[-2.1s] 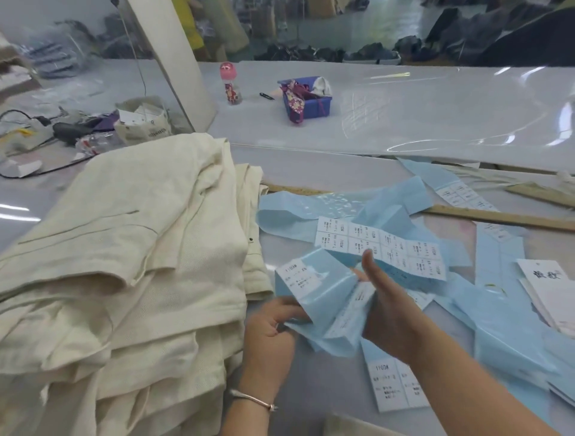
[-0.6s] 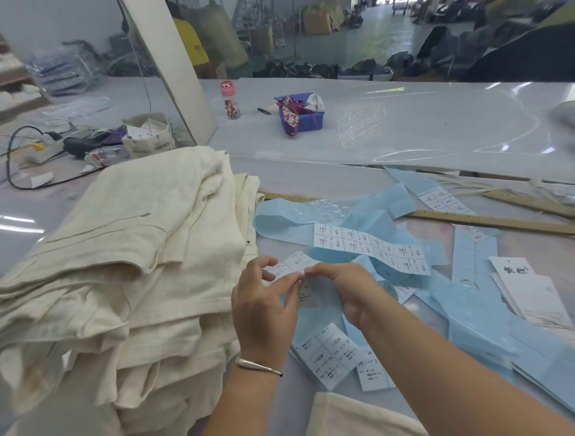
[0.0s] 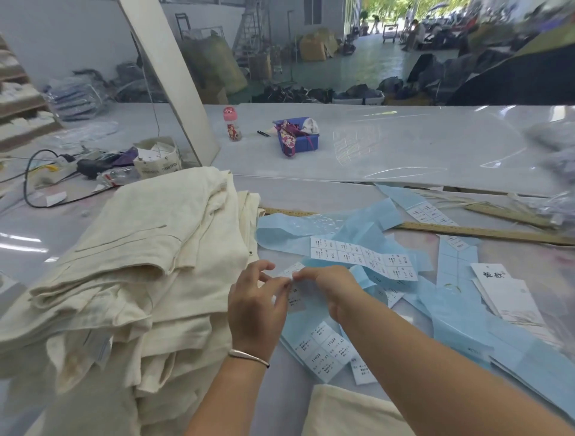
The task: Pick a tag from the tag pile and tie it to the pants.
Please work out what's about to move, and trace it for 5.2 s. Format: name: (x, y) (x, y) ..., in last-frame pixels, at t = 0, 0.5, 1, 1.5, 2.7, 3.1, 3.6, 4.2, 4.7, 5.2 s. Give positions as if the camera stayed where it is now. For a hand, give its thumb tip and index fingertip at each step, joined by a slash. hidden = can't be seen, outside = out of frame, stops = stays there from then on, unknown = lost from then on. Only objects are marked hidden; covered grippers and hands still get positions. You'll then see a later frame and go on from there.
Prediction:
blue sticker backing sheet: (311, 327) (310, 325) (306, 311) (308, 327) stops
small white size sticker: (294, 295) (294, 296) (282, 335) outside (574, 391) (553, 367) (564, 364) (534, 309) outside outside
white hang tag with calligraphy: (503, 292) (503, 292) (503, 292) (503, 292) (503, 292) (497, 286) (497, 288) (535, 252) outside outside
white hang tag with calligraphy: hidden hidden hidden hidden hidden hidden hidden (549, 254) outside hidden
left hand: (286, 283)/(287, 280) (285, 281)/(288, 284) (268, 327)/(270, 330) (468, 412)/(495, 414) (561, 398)/outside (542, 376)/(545, 380) (569, 373)/(545, 376) (548, 353)/(543, 322) outside outside
right hand: (291, 275)/(296, 276) (292, 280)/(301, 276) (313, 256)/(317, 273) outside (549, 304)/(540, 282) (508, 303)/(502, 277) (509, 308)/(488, 246) (542, 252)/(558, 264) outside outside

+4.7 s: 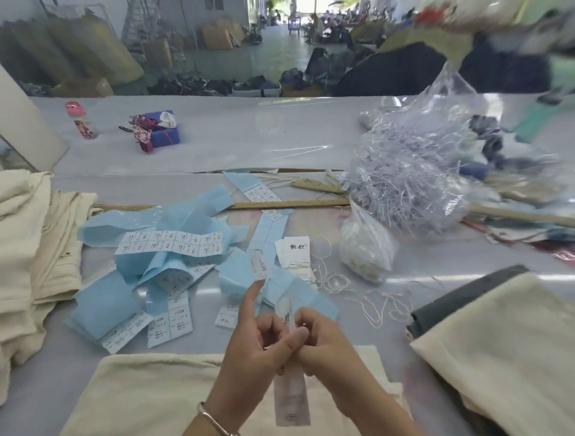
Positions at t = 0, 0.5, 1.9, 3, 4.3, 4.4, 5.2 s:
small white size sticker: (259, 265) (235, 335) (140, 297) (174, 355) (142, 344) (136, 348) (110, 346)
white hang tag with calligraphy: (291, 378) outside (207, 388) outside outside outside outside
white hang tag with calligraphy: (293, 379) outside (319, 273) (315, 280) stops
left hand: (306, 335)/(269, 275) outside/(249, 335) (201, 360)/(148, 311) outside/(171, 383) outside/(163, 352) outside/(167, 351) outside/(134, 350)
right hand: (287, 360)/(295, 339) outside/(280, 430) (331, 282)/(336, 272) outside/(243, 417) outside/(221, 432) outside/(228, 425) outside/(265, 393)

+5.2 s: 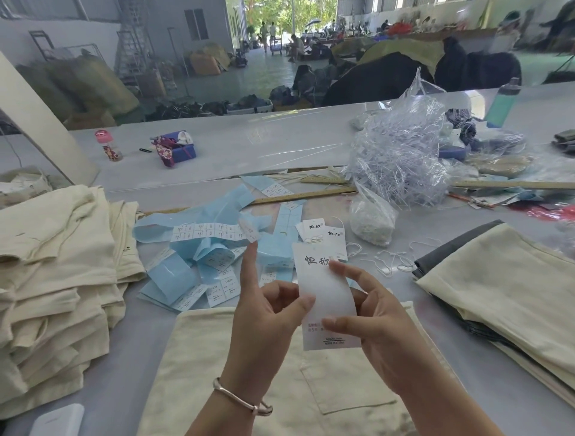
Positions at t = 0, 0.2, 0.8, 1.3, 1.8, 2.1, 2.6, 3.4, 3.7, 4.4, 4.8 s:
small white size sticker: (249, 230) (248, 231) (319, 293) (312, 295) (315, 288) (318, 284) (334, 294) (344, 319) (344, 325) (332, 314) (329, 319)
white hang tag with calligraphy: (326, 296) (324, 298) (317, 295) (314, 295) (319, 281) (320, 282) (329, 296) (344, 316) (345, 327) (333, 311) (328, 313)
left hand: (318, 295)/(259, 234) (313, 295)/(260, 235) (315, 285)/(304, 296) (323, 297)/(300, 295) (341, 303)/(305, 283) (341, 308)/(282, 239) (341, 318)/(314, 286) (360, 309)/(355, 310) (339, 289)/(339, 324) (327, 288)/(333, 292) (325, 301)/(321, 285)
right hand: (324, 330)/(327, 266) (323, 322)/(320, 270) (315, 335)/(320, 266) (316, 336)/(320, 263) (316, 326)/(330, 254) (318, 327)/(334, 255) (325, 318)/(330, 262) (342, 279)/(350, 257) (381, 278)/(379, 267) (364, 258)/(366, 262) (365, 252)/(366, 247)

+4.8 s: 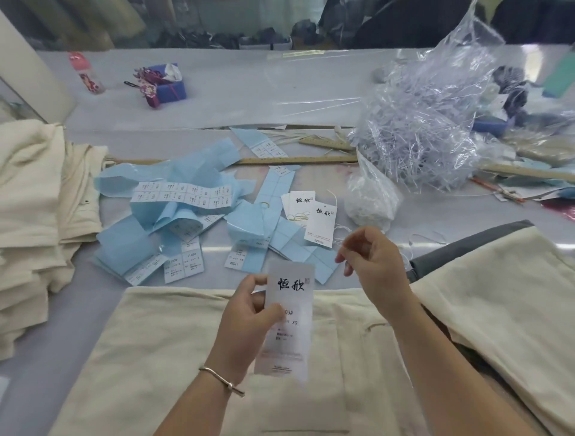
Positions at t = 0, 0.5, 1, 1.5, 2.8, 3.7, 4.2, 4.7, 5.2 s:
small white size sticker: (287, 327) (225, 394) outside hidden hidden (422, 357) (412, 332) (403, 309) (406, 307)
white hang tag with calligraphy: (287, 321) (226, 387) (164, 430) (350, 431) (422, 320) (418, 346) (407, 330) (396, 315) (400, 311)
thin white tag string: (346, 251) (242, 317) (184, 367) (328, 372) (384, 320) (377, 309) (391, 292) (370, 328) (385, 332)
left hand: (281, 311)/(281, 288) (225, 341)/(223, 330) (173, 371)/(187, 369) (326, 366)/(324, 374) (374, 319)/(377, 320) (359, 296)/(363, 301) (370, 296)/(366, 289) (362, 322)/(366, 323) (383, 337)/(389, 339)
right hand: (345, 252)/(347, 247) (244, 316)/(253, 311) (189, 370)/(194, 377) (323, 387)/(330, 372) (391, 324)/(388, 331) (412, 302)/(408, 285) (433, 294)/(424, 292) (380, 349)/(372, 336) (385, 330)/(385, 339)

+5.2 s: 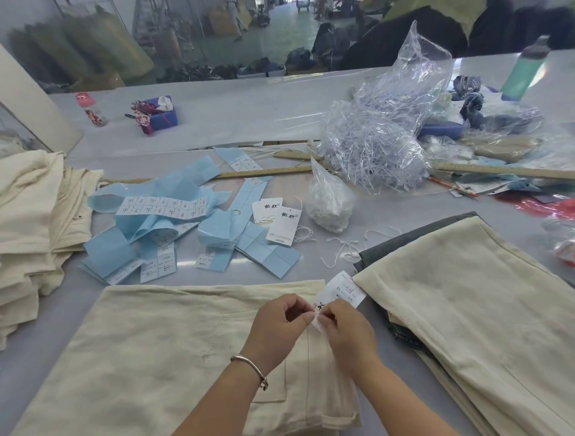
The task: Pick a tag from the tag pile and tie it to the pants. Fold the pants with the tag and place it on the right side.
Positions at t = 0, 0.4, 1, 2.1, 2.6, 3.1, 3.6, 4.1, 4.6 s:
small white size sticker: (345, 291) (345, 294) (347, 294) (348, 307) (348, 307) hidden hidden hidden hidden
white hang tag with calligraphy: (340, 295) (342, 297) (343, 296) (340, 310) (340, 310) hidden hidden hidden hidden
thin white tag string: (317, 310) (328, 308) (330, 306) hidden hidden hidden hidden hidden hidden
beige pants: (207, 360) (207, 360) (207, 360) (207, 360) (214, 371) (235, 355) outside outside (564, 349)
left hand: (312, 313)/(314, 314) (323, 308)/(324, 312) (328, 308)/(327, 313) (175, 338)/(171, 342) (93, 375)/(60, 357) (101, 324)/(114, 302) (520, 212)/(542, 180) (469, 327)/(462, 306) (371, 296)/(380, 289)
right hand: (322, 311)/(321, 319) (331, 307)/(329, 310) (332, 305)/(329, 310) (240, 328)/(246, 307) (222, 336)/(256, 289) (290, 334)/(328, 319) unknown

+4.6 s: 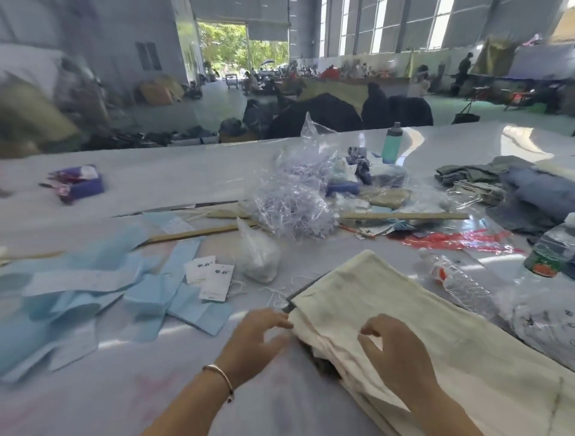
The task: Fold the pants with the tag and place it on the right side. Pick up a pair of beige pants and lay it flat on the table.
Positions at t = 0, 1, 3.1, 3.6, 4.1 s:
left hand: (287, 334)/(294, 326) outside outside unknown
right hand: (361, 332)/(361, 332) outside outside unknown

